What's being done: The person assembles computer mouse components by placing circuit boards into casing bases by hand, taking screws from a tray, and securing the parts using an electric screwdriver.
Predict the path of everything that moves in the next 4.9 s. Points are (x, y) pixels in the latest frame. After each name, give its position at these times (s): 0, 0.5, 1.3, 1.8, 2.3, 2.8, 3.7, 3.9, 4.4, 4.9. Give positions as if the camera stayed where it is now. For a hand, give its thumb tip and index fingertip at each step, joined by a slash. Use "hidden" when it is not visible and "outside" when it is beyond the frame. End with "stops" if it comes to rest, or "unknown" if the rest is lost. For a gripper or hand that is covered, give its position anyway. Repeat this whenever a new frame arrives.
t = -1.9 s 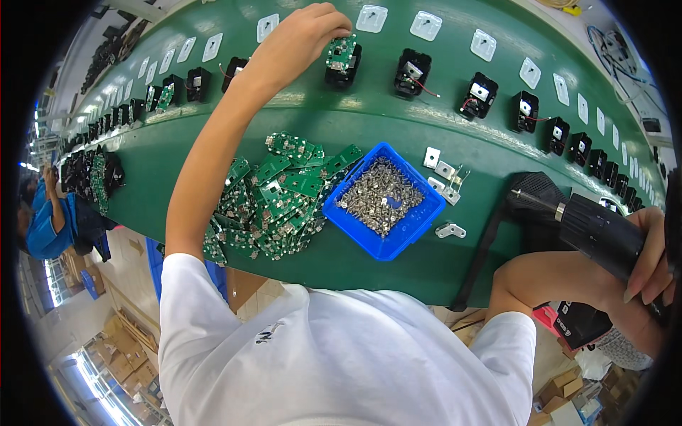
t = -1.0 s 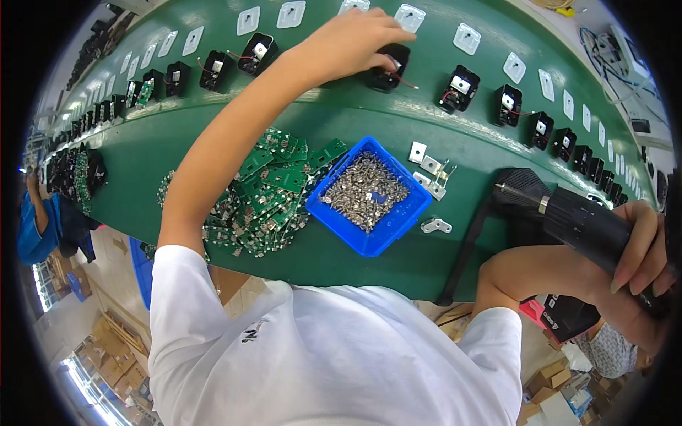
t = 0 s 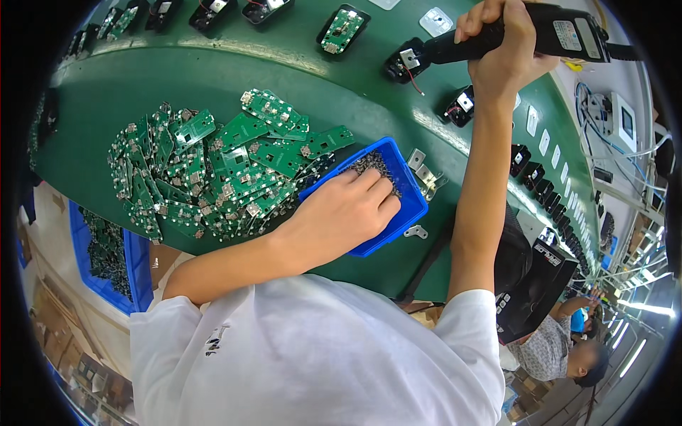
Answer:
black electric screwdriver: (511, 32) (492, 20) (548, 167) (524, 286) (524, 293) (567, 151) (530, 95) (524, 100) (567, 118) (526, 294)
small silver screw: hidden hidden (387, 202) (417, 264) (419, 280) (463, 118) hidden hidden hidden hidden
left hand: (372, 204)/(379, 198) (382, 229)/(388, 222) (375, 213)/(382, 200) (398, 259)/(410, 250) (397, 286)/(407, 276) (387, 228)/(407, 205) (363, 212)/(373, 201) (363, 210)/(372, 203) (365, 200)/(374, 197) (377, 223)/(391, 215)
right hand: outside outside (646, 197)/(643, 166) (595, 364)/(618, 325) (578, 357)/(601, 327) (613, 155)/(606, 131) (528, 61)/(521, 64) (517, 67)/(509, 75) (610, 110)/(599, 95) (594, 325)/(585, 316)

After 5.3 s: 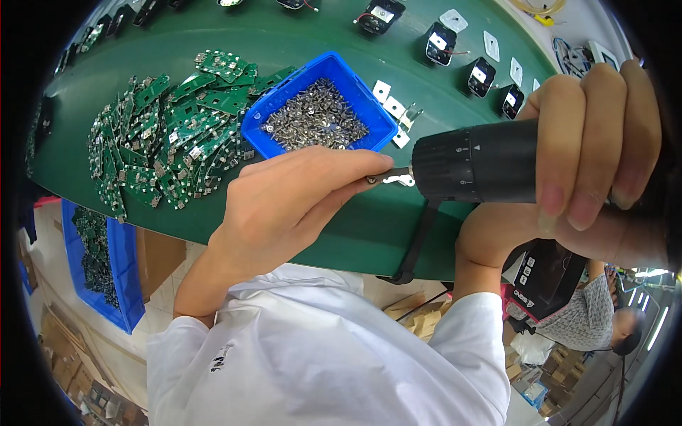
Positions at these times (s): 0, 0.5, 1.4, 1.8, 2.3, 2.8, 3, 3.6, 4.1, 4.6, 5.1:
black electric screwdriver: (517, 162) (519, 161) (522, 128) (569, 39) (521, 7) (499, 7) (491, 5) (579, 197) (569, 263) (571, 273) (562, 263)
small silver screw: (372, 179) (370, 199) (329, 155) (446, 27) hidden hidden hidden hidden hidden hidden hidden
small silver screw: hidden hidden hidden hidden hidden hidden hidden (391, 168) (406, 240) (401, 259) (401, 254)
left hand: (356, 186)/(380, 166) (365, 205)/(383, 186) (355, 172)/(364, 125) (349, 162)/(353, 125) (334, 149)/(333, 143) (346, 148)/(347, 139) (347, 161)/(355, 148) (375, 180)/(376, 153) (398, 261)/(401, 227) (396, 277)/(393, 253) (404, 262)/(393, 244)
right hand: (659, 181)/(645, 135) (652, 178)/(638, 121) unknown

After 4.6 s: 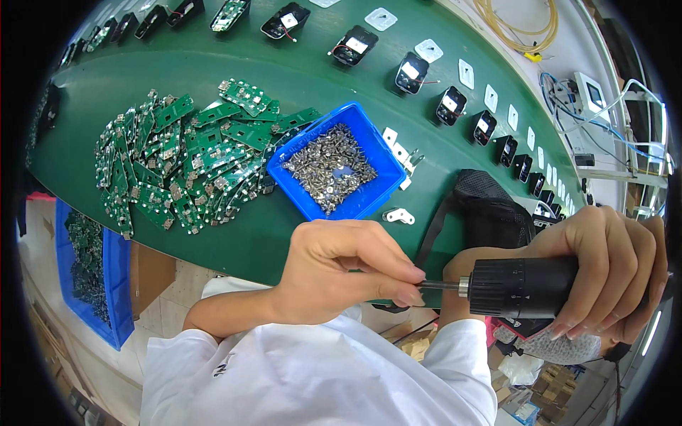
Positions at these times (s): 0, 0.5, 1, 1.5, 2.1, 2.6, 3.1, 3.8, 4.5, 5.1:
black electric screwdriver: (549, 288) (542, 280) (538, 268) (545, 92) (524, 79) (514, 86) (506, 80) (548, 288) (545, 292) (542, 266)
small silver screw: (420, 284) (420, 281) (418, 263) hidden hidden hidden hidden hidden hidden hidden
small silver screw: hidden hidden hidden hidden hidden hidden hidden (433, 264) (431, 282) (434, 258)
left hand: (408, 300)/(410, 281) (414, 289)/(410, 273) (412, 295)/(417, 248) (360, 190)/(368, 167) (350, 184)/(350, 179) (347, 186)/(350, 180) (358, 187)/(372, 171) (407, 266)/(428, 254) (406, 297)/(418, 281) (416, 271)/(436, 238)
right hand: (635, 347)/(644, 313) (632, 344)/(639, 317) (638, 317)/(650, 267) (559, 65)/(541, 57) (527, 52)/(515, 57) (523, 65)/(507, 68) (509, 60)/(490, 67) (638, 336)/(656, 310) (630, 333)/(620, 333) (643, 304)/(651, 258)

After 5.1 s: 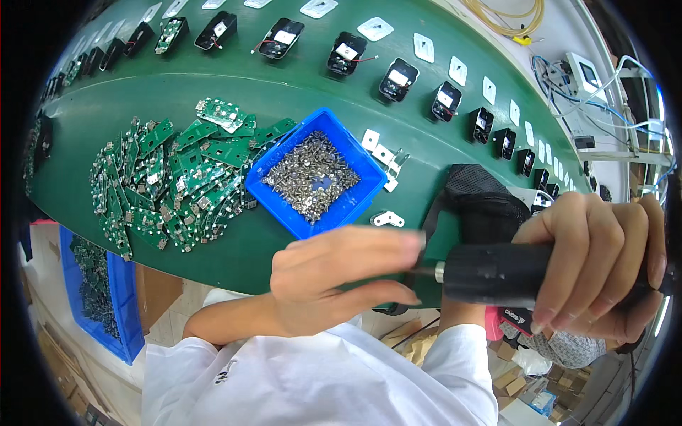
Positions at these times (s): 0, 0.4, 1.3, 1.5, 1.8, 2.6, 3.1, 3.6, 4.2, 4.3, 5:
black electric screwdriver: (533, 275) (551, 94) (521, 83) (509, 82) (514, 79) (534, 274) (531, 293) (527, 288) (518, 297) (517, 296) (544, 283)
small silver screw: (410, 271) (460, 96) hidden hidden hidden hidden hidden hidden hidden hidden hidden
small silver screw: hidden hidden hidden hidden hidden (392, 280) (402, 301) (396, 293) (407, 290) (409, 290) (416, 287)
left hand: (400, 279)/(414, 248) (331, 196)/(336, 181) (330, 198)/(332, 193) (329, 200)/(333, 192) (337, 203)/(343, 189) (383, 275)/(388, 264) (397, 317)/(397, 285) (395, 308)/(397, 281) (403, 280)/(409, 273) (406, 281)/(412, 274) (199, 98)/(203, 90)
right hand: (648, 319)/(659, 266) (561, 68)/(554, 63) (522, 60)/(517, 60) (509, 59)/(502, 61) (512, 64)/(504, 68) (645, 318)/(651, 287) (637, 337)/(651, 316) (634, 317)/(646, 295) (639, 352)/(652, 323) (648, 342)/(657, 311) (624, 289)/(634, 276)

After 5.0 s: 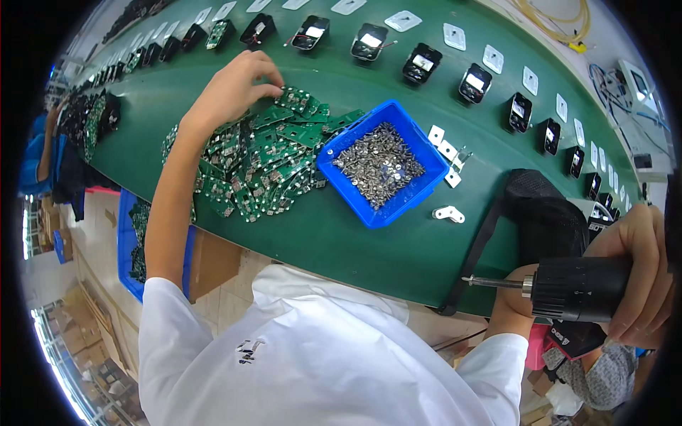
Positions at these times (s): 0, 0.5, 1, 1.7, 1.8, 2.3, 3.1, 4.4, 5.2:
black electric screwdriver: (591, 289) (598, 289) (598, 284) (604, 277) (604, 270) (601, 270) (603, 275) (601, 272) (608, 273)
green circuit board: (297, 101) (384, 38) (391, 38) (340, 33) stops
green circuit board: hidden (307, 91) (307, 91) (307, 91) (307, 91) (310, 92) (404, 47) (389, 45) (389, 45)
green circuit board: hidden (313, 112) (313, 112) (313, 112) (313, 112) (313, 112) (313, 112) (323, 103) (440, 67)
small silver screw: (467, 280) (477, 272) (479, 262) (492, 251) (493, 244) (493, 242) (498, 240) (498, 237) (518, 235)
left hand: (275, 87)/(277, 80) (364, 45)/(363, 47) (375, 42)/(371, 49) (312, 56)/(304, 61) (291, 79)/(281, 78) (297, 101)/(289, 94) (387, 51)/(385, 62) (322, 109)/(317, 96) (435, 54)/(433, 58)

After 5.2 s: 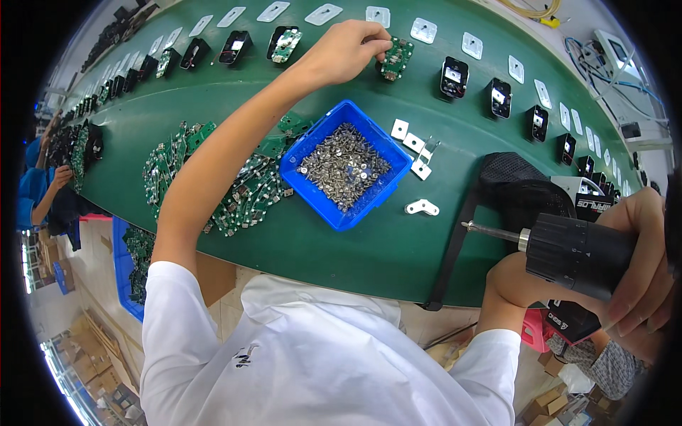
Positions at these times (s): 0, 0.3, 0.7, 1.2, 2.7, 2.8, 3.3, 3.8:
black electric screwdriver: (588, 259) (596, 257) (576, 62) (523, 27) (539, 138) (543, 192) (554, 269) (595, 84)
green circuit board: (395, 59) (400, 56) (375, 56) stops
small silver screw: (467, 225) (473, 223) (467, 70) hidden hidden hidden hidden hidden
small silver screw: hidden hidden hidden hidden hidden (393, 186) (414, 256) hidden
left hand: (388, 46)/(389, 50) (390, 45)/(388, 45) (346, 163)/(343, 153) (352, 185)/(355, 180) (381, 185)/(383, 161) (397, 205)/(400, 183) (405, 297)/(416, 256) (391, 192)/(393, 156)

